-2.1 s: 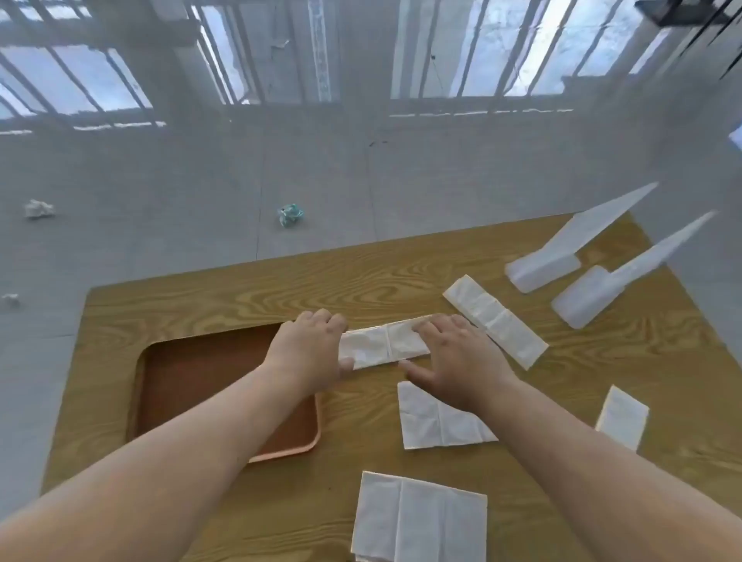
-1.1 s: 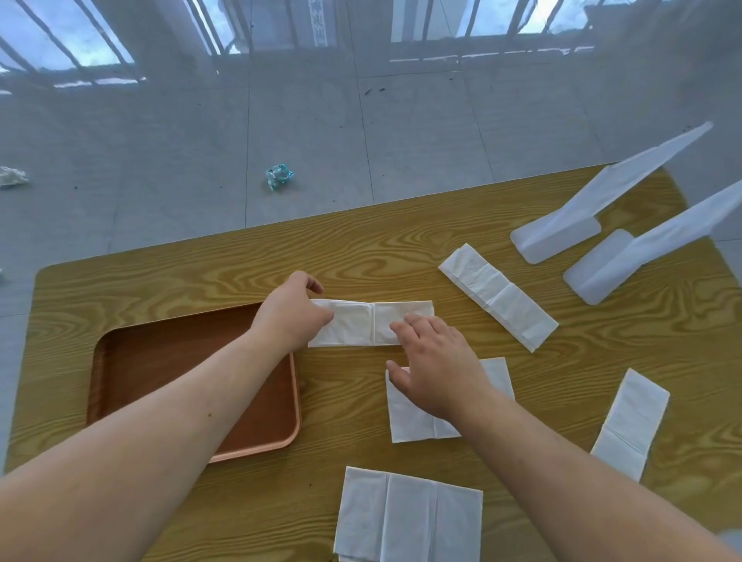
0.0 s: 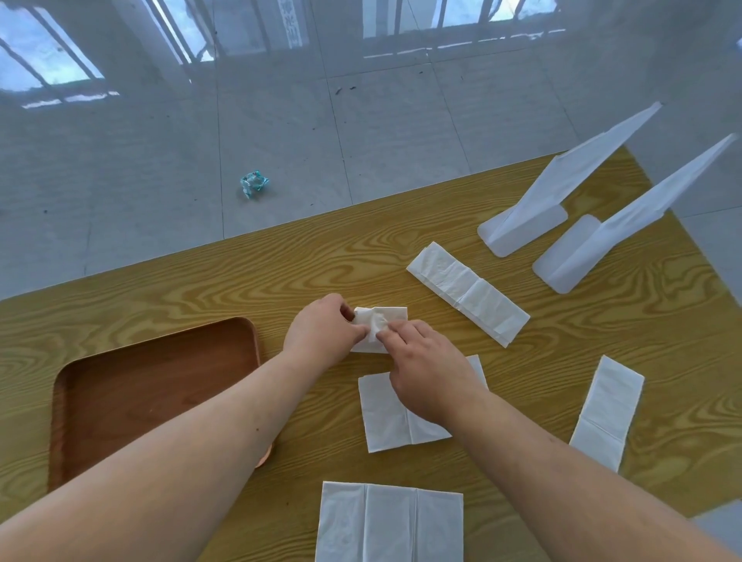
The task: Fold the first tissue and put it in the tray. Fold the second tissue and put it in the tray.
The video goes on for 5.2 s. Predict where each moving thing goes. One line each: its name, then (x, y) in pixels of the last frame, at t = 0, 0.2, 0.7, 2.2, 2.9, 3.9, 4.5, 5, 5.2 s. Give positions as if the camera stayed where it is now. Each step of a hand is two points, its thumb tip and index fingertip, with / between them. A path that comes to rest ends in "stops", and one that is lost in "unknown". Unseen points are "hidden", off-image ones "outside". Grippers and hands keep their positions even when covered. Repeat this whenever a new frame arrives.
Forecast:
white paper tissue: (380, 327) (378, 325) (374, 319) (171, 396) (167, 394) (160, 406) stops
white paper tissue: (406, 415) (406, 415) (406, 415) (406, 415) (406, 415) (406, 414) (355, 381) (364, 380) (354, 373)
left hand: (366, 326)/(350, 319) (363, 326)/(358, 306) (355, 319)/(354, 313) (112, 412)/(111, 429) (162, 462)/(152, 406) (369, 462)/(388, 403) (329, 392)/(326, 357) (326, 368)/(321, 365) (310, 361)/(307, 351)
right hand: (397, 358)/(380, 325) (400, 351)/(383, 321) (392, 316)/(385, 315) (177, 390)/(181, 405) (154, 460)/(148, 407) (423, 422)/(434, 375) (389, 406)/(390, 370) (382, 407)/(369, 370) (387, 407)/(375, 367)

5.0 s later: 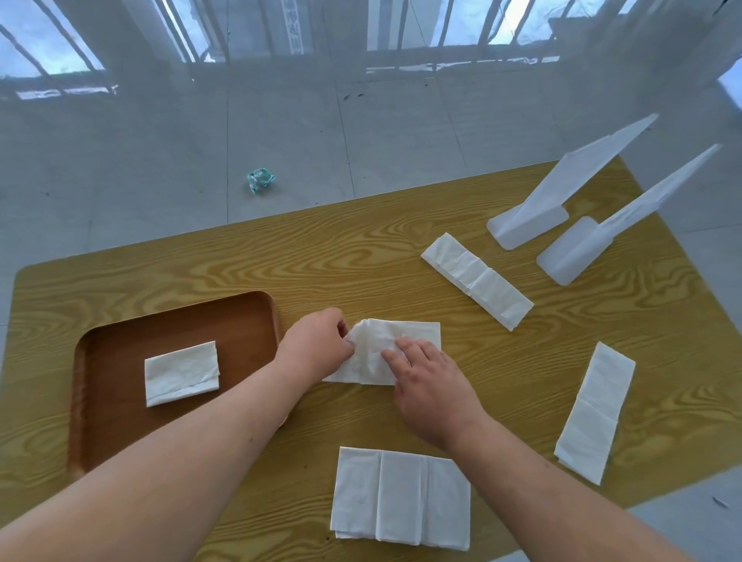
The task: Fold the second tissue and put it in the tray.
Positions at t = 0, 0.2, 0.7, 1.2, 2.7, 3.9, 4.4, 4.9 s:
white paper tissue: (383, 351) (374, 344) (397, 351) (398, 346) (395, 354) (203, 368) (179, 373) (181, 374)
left hand: (346, 341)/(341, 338) (331, 334)/(328, 324) (391, 316)/(373, 326) (356, 341)/(357, 335) (378, 355)/(363, 341) (173, 364)/(165, 378) (146, 361)/(137, 380) (246, 411)/(239, 395)
right hand: (398, 378)/(386, 344) (403, 378)/(392, 342) (426, 380)/(413, 351) (420, 386)/(402, 359) (407, 388)/(398, 355) (225, 364)/(233, 374) (202, 365)/(217, 378) (251, 381)/(270, 397)

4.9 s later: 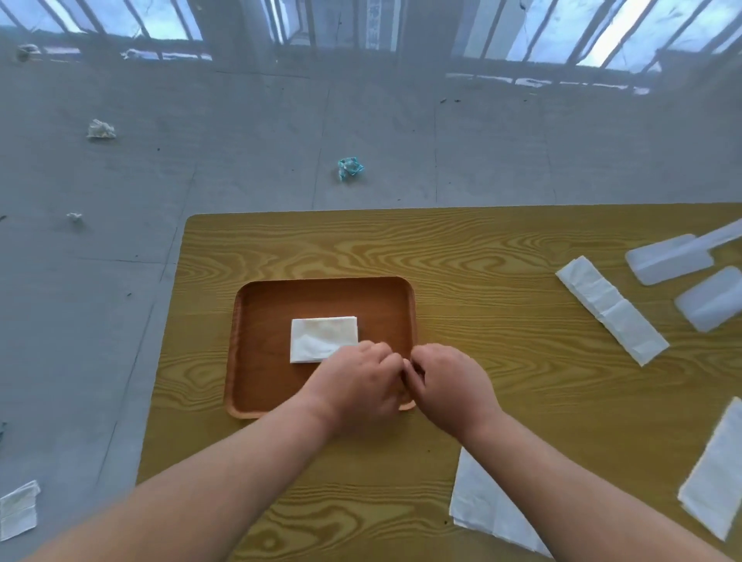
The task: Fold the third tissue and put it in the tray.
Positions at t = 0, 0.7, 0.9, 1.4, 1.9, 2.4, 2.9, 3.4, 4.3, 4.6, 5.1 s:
white paper tissue: (487, 505) (495, 454) (487, 392) (479, 358) (482, 346) (491, 354) (507, 360) (503, 369) (436, 345) (386, 338) (330, 339)
left hand: (404, 387)/(391, 371) (481, 490)/(493, 444) (484, 416)/(481, 371) (480, 348)/(455, 319) (475, 318)/(470, 293) (502, 359)/(467, 337) (533, 368)/(515, 362) (510, 369)/(500, 363) (418, 333)/(422, 337) (358, 328)/(358, 330) (301, 328)/(295, 343)
right hand: (406, 360)/(424, 379) (547, 514)/(536, 477) (533, 439)/(528, 396) (519, 394)/(515, 353) (524, 399)/(515, 361) (534, 400)/(522, 365) (551, 403)/(539, 388) (548, 402)/(530, 360) (472, 348)/(468, 353) (411, 341)/(408, 349) (359, 337)/(367, 350)

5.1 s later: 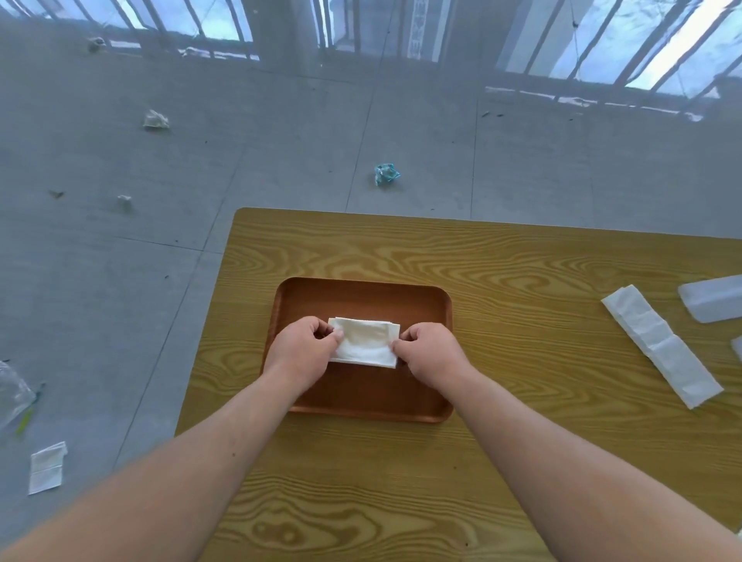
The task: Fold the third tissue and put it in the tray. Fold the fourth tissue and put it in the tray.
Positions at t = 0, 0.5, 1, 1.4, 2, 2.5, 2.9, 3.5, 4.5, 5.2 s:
white paper tissue: (364, 342) (361, 343) (341, 340) stops
white paper tissue: (661, 345) (661, 345) (661, 345) (643, 341) (524, 394) (524, 401) (560, 401) (560, 403) (491, 357) (372, 340)
left hand: (339, 328)/(332, 342) (343, 335)/(329, 328) (516, 394)/(515, 341) (552, 397)/(544, 347) (508, 391)/(491, 353) (498, 381)/(496, 376) (591, 363)/(567, 360) (549, 401)/(539, 387) (469, 350)/(469, 352) (346, 330)/(336, 346)
right hand: (395, 343)/(402, 357) (388, 337)/(402, 352) (602, 359)/(637, 330) (619, 380)/(641, 348) (544, 452)/(542, 404) (565, 457)/(558, 412) (562, 464)/(555, 423) (582, 469)/(567, 422) (517, 373)/(511, 378) (399, 348)/(410, 363)

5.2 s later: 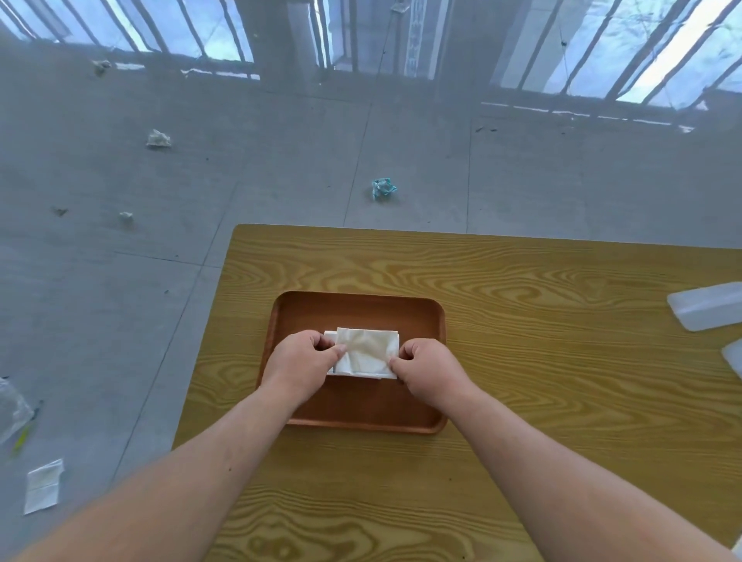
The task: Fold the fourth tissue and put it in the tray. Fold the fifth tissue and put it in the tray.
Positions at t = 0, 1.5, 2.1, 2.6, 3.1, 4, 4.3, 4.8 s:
white paper tissue: (737, 549) (737, 549) (680, 457) (505, 394) (507, 414) (531, 403) (531, 399) (538, 387)
left hand: (341, 343)/(331, 359) (525, 431)/(522, 371) (580, 434)/(573, 374) (511, 404)/(498, 366) (523, 402)/(505, 367) (560, 394)/(530, 370) (560, 402)/(544, 384) (569, 397)/(566, 376)
right hand: (393, 360)/(404, 375) (577, 438)/(606, 396) (650, 453)/(676, 431) (550, 448)/(535, 410) (587, 466)/(561, 430) (620, 462)/(616, 432) (588, 467)/(572, 417) (591, 404)/(589, 397)

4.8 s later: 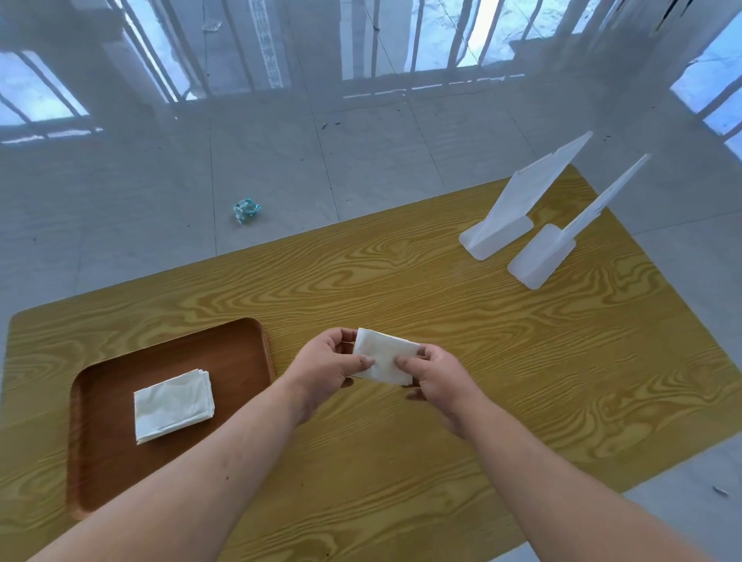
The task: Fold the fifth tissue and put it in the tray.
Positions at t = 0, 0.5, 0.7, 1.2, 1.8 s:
white paper tissue: (386, 357) (235, 377) (182, 393) (121, 409) (120, 414)
left hand: (371, 364)/(368, 345) (236, 366)/(237, 375) (185, 383)/(188, 398) (135, 403)/(134, 426) (136, 409)/(130, 430)
right hand: (396, 361)/(402, 353) (292, 367)/(291, 378) (252, 375)/(255, 391) (204, 387)/(210, 399) (201, 389)/(210, 399)

